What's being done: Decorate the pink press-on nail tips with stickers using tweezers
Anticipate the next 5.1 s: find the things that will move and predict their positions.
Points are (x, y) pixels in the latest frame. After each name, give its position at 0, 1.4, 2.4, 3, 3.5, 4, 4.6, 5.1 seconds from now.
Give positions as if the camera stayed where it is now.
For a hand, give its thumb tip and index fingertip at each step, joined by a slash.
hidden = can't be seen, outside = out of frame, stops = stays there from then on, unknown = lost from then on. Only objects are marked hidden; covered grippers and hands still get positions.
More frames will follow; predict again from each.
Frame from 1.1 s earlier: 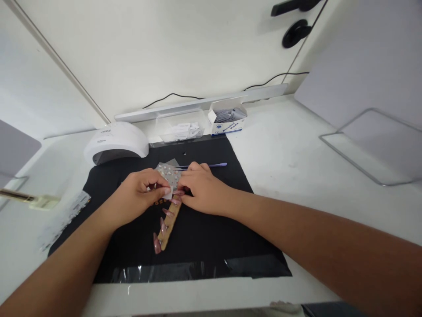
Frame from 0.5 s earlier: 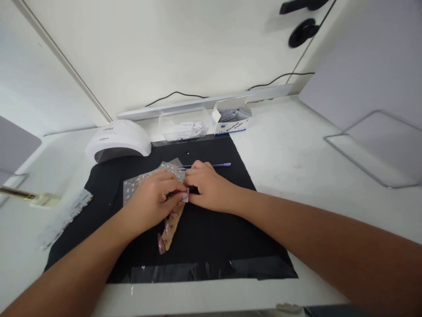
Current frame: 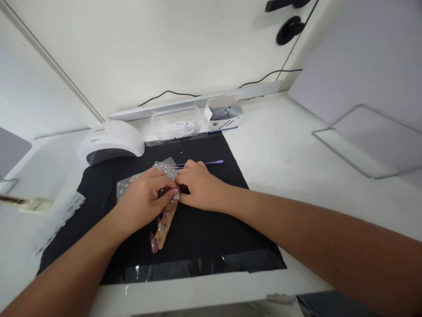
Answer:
small white wipe: (176, 194) (172, 201) (172, 202) (157, 196) (154, 210) (162, 212) (158, 214) (153, 210)
left hand: (173, 187)/(175, 196) (172, 195)/(174, 203) (170, 195)/(173, 204) (158, 189)/(160, 194) (153, 203)/(158, 208) (162, 205)/(165, 211) (160, 207)/(162, 213) (154, 202)/(156, 210)
right hand: (176, 194)/(182, 194) (193, 240)/(174, 206) (191, 241)/(173, 206) (189, 241)/(169, 204) (198, 255)/(176, 215) (183, 254)/(164, 217) (180, 255)/(162, 216) (180, 256)/(162, 217)

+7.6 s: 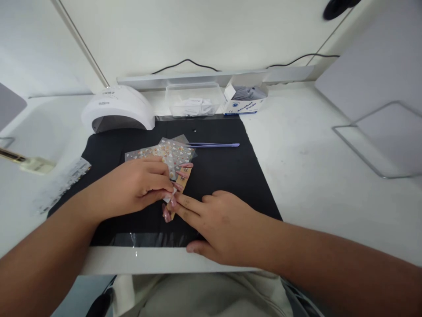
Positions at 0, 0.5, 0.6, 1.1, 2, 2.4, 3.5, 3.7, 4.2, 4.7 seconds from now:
small white wipe: (169, 196) (173, 206) (172, 204) (162, 198) (165, 219) (162, 209) (155, 198) (156, 185) (153, 166) (162, 166)
left hand: (170, 190)/(170, 199) (175, 199)/(171, 213) (173, 197)/(171, 209) (166, 193)/(167, 203) (166, 212)/(166, 223) (161, 203)/(163, 215) (156, 190)/(155, 201) (154, 178)/(158, 185) (152, 164)/(160, 161) (151, 166)/(162, 168)
right hand: (186, 248)/(170, 206) (187, 249)/(171, 204) (186, 250)/(171, 205) (191, 249)/(172, 205) (186, 264)/(165, 219) (186, 262)/(165, 218) (187, 262)/(165, 217) (188, 262)/(166, 218) (197, 265)/(184, 228) (200, 268)/(210, 249)

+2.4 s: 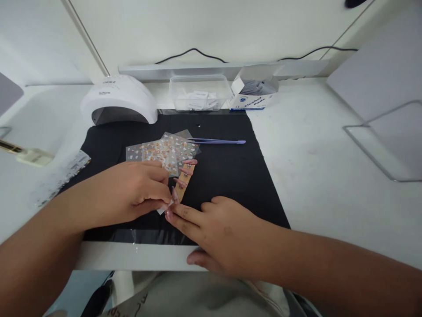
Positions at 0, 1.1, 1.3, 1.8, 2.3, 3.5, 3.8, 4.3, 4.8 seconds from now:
small white wipe: (164, 207) (158, 195) (159, 181) (156, 162) (166, 162) hidden hidden hidden hidden
left hand: (163, 201)/(166, 213) (159, 187)/(157, 198) (157, 175)/(161, 182) (155, 159)/(163, 157) (154, 162)/(166, 164) (188, 75)/(183, 70) (135, 94)/(132, 100) (137, 212)/(120, 222) (175, 214)/(157, 178)
right hand: (188, 260)/(167, 215) (189, 260)/(167, 214) (190, 260)/(168, 215) (199, 264)/(187, 226) (202, 267)/(213, 248) (210, 245)/(209, 219) (212, 223)/(216, 209) (211, 202)/(224, 200) (215, 190)/(226, 194)

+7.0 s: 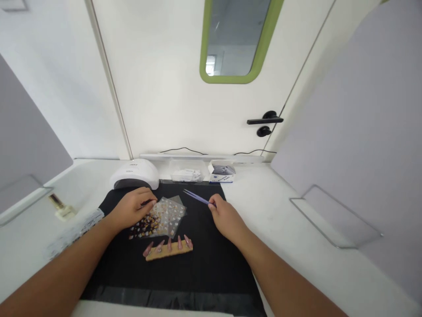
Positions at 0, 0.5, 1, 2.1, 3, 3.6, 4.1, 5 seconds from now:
purple tweezers: (201, 199) (206, 190) hidden (207, 190) (189, 155) (186, 157) (185, 159) (186, 154)
left hand: (155, 199)/(157, 203) (183, 169)/(182, 164) unknown
right hand: (211, 204)/(209, 206) (212, 195)/(208, 200) unknown

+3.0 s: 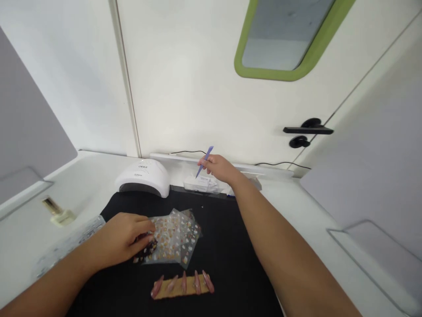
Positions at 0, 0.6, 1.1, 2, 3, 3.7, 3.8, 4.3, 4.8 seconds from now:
purple tweezers: (204, 162) (199, 162) (198, 164) (201, 159) (180, 190) stops
small white wipe: hidden hidden hidden (192, 180) (150, 219) (150, 213) (148, 216) (152, 215) (150, 210)
left hand: (152, 235)/(154, 237) (150, 260)/(152, 259) (147, 266)/(154, 258) (147, 265)/(154, 257) (156, 220)/(154, 223) (149, 216)/(159, 216) (147, 214)/(158, 217) (151, 216)/(153, 219) (146, 211)/(147, 214)
right hand: (201, 161)/(198, 165) (196, 161)/(194, 166) (196, 164)/(194, 168) (198, 158)/(196, 164) (179, 185)/(171, 193) (180, 190)/(172, 197) (180, 191)/(172, 198) (178, 194)/(168, 199) (181, 186)/(173, 193)

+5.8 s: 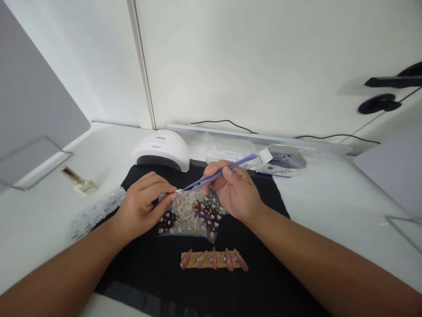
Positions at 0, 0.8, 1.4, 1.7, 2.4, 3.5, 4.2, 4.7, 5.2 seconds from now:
purple tweezers: (220, 173) (217, 174) (205, 172) (206, 173) (211, 166) (211, 176) (218, 163) (347, 194) (347, 222)
small white wipe: (179, 191) (178, 192) (174, 186) (173, 186) (168, 182) (174, 188) (168, 181) (180, 201) hidden
left hand: (174, 193)/(179, 193) (174, 195)/(179, 194) (168, 191)/(171, 188) (169, 189)/(171, 189) (166, 185)/(166, 188) (172, 191)/(171, 192) (166, 183)/(166, 186) (176, 201)/(179, 203) (227, 144)/(222, 139)
right hand: (223, 166)/(208, 174) (221, 168)/(207, 176) (209, 162)/(198, 171) (209, 163)/(198, 172) (215, 157)/(205, 166) (206, 172)/(193, 177) (220, 157)/(206, 163) (364, 188)/(315, 181) (345, 213)/(326, 210)

